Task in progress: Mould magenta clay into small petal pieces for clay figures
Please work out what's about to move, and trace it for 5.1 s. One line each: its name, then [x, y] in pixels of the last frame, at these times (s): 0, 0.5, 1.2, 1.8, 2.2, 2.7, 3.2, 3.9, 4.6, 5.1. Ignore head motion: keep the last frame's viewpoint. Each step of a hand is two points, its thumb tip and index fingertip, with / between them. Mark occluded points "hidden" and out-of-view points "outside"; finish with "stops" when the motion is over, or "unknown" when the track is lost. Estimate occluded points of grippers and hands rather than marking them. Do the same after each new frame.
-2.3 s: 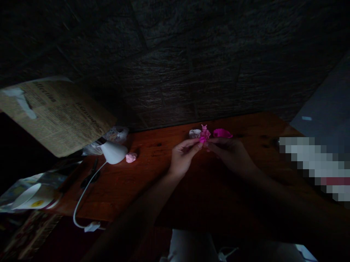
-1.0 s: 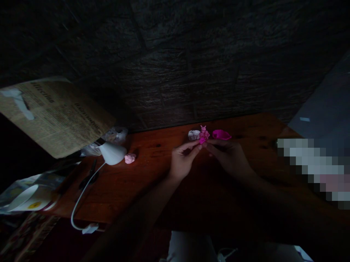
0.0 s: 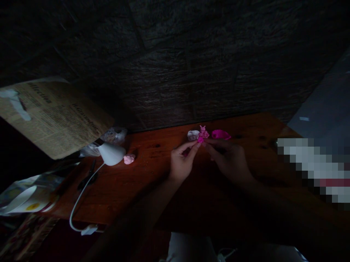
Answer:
magenta clay piece: [200, 140] [200, 139] [198, 142] [197, 139] [199, 142] [201, 142] [201, 144] stops
left hand: [200, 145]/[201, 141] [202, 144]/[200, 139] [203, 146]/[201, 141] [201, 144]/[197, 140] [200, 144]/[200, 141] [199, 144]/[201, 141] [200, 145]/[199, 142] [200, 146]/[196, 139] [198, 151]/[198, 150] [198, 150]/[197, 143]
right hand: [205, 145]/[201, 141] [203, 144]/[200, 141] [204, 147]/[199, 146] [203, 147]/[197, 143] [201, 147]/[200, 141] [206, 145]/[200, 141] [202, 145]/[199, 145] [200, 148]/[199, 144] [201, 152]/[197, 148] [201, 150]/[196, 145]

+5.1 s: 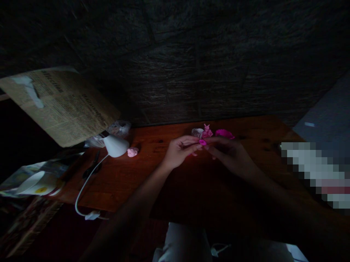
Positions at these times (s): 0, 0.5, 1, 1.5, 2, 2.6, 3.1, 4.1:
magenta clay piece: [203, 143] [203, 143] [203, 143] [188, 151] [198, 149] [201, 151] [200, 150] [184, 147]
left hand: [202, 147]/[201, 140] [203, 148]/[202, 143] [203, 148]/[203, 144] [190, 156]/[191, 151] [202, 157]/[200, 147] [204, 155]/[204, 150] [201, 151]/[201, 146] [185, 144]/[189, 142]
right hand: [205, 147]/[200, 143] [204, 149]/[201, 143] [205, 150]/[202, 145] [203, 160]/[198, 160] [202, 152]/[199, 151] [205, 153]/[203, 154] [203, 154]/[200, 151] [213, 145]/[211, 143]

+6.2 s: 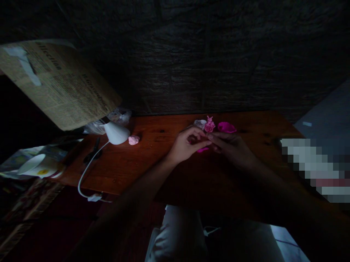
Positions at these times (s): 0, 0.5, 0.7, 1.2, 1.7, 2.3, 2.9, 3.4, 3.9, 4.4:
magenta clay piece: [193, 139] [205, 139] [205, 139] [206, 137] [207, 137] [209, 137] stops
left hand: [211, 144]/[206, 138] [211, 143]/[212, 138] [211, 142]/[210, 140] [208, 141]/[209, 143] [210, 141]/[210, 140] [210, 140]/[210, 140] [210, 139]/[211, 138] [210, 140]/[212, 138] [214, 144]/[212, 137] [212, 143]/[214, 140]
right hand: [208, 136]/[203, 140] [209, 137]/[207, 133] [209, 137]/[205, 134] [207, 138]/[205, 137] [208, 137]/[206, 134] [211, 137]/[208, 135] [211, 137]/[209, 136] [210, 137]/[208, 132] [211, 136]/[214, 134] [210, 136]/[203, 131]

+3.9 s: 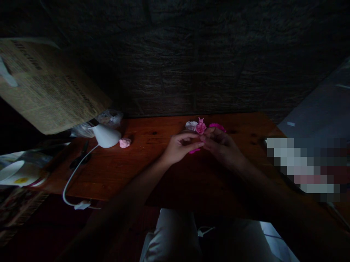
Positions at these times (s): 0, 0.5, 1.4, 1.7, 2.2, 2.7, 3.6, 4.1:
right hand: [201, 137]/[204, 136] [200, 138]/[194, 132] [199, 140]/[195, 133] [198, 141]/[198, 133] [201, 140]/[198, 132] [199, 143]/[197, 133] [200, 141]/[196, 136] [201, 141]/[197, 136]

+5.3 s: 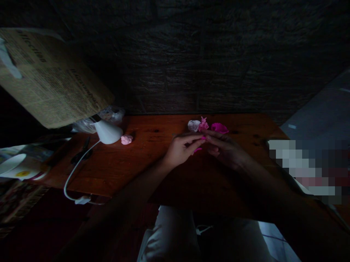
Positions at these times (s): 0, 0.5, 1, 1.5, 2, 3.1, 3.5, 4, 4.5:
left hand: [204, 142]/[207, 138] [207, 146]/[209, 140] [204, 145]/[207, 142] [204, 145]/[207, 141] [202, 143]/[202, 135] [206, 146]/[203, 139] [206, 150]/[205, 145] [204, 147]/[203, 141] [205, 145]/[203, 138]
right hand: [205, 138]/[202, 133] [204, 139]/[203, 132] [203, 139]/[200, 139] [203, 142]/[203, 144] [205, 140]/[206, 138] [204, 140]/[203, 143] [202, 147]/[203, 147] [201, 143]/[200, 146] [203, 140]/[202, 144]

